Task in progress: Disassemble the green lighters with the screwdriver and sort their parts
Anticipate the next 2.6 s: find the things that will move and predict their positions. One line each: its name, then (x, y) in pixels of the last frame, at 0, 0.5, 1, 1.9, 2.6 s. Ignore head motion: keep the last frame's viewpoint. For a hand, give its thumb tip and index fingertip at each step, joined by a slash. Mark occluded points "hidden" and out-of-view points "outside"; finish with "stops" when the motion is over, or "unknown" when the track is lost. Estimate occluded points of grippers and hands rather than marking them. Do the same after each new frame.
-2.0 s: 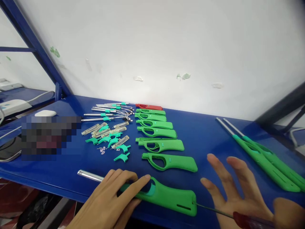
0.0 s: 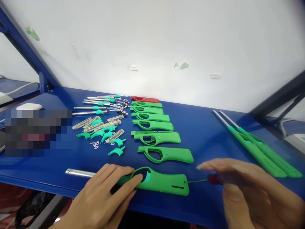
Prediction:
red-handled screwdriver: (222, 179) (218, 177) (220, 174) (222, 171) (222, 189)
right hand: (215, 179)/(219, 172) (197, 176)/(222, 163) (208, 174)/(224, 160) (206, 172)/(227, 159) (196, 184)/(226, 179)

